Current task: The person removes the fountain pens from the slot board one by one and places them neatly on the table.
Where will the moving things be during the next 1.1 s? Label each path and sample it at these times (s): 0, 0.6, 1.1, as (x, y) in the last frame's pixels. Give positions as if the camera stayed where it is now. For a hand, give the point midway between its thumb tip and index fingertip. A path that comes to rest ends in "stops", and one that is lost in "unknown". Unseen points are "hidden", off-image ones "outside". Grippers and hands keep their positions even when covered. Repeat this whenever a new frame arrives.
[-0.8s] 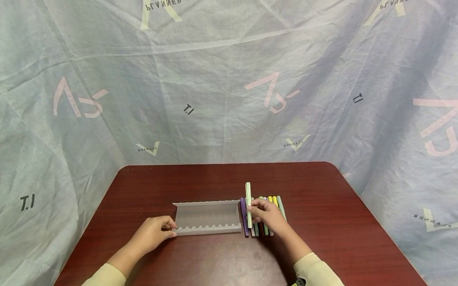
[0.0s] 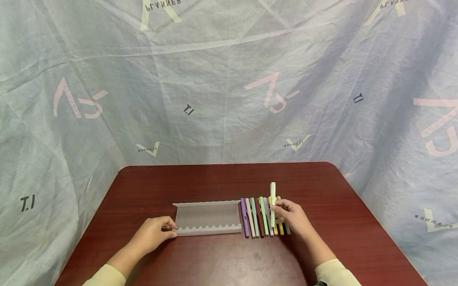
pale green fountain pen: (273, 204) (291, 207) (289, 214)
right hand: (274, 207) (292, 208) (291, 215)

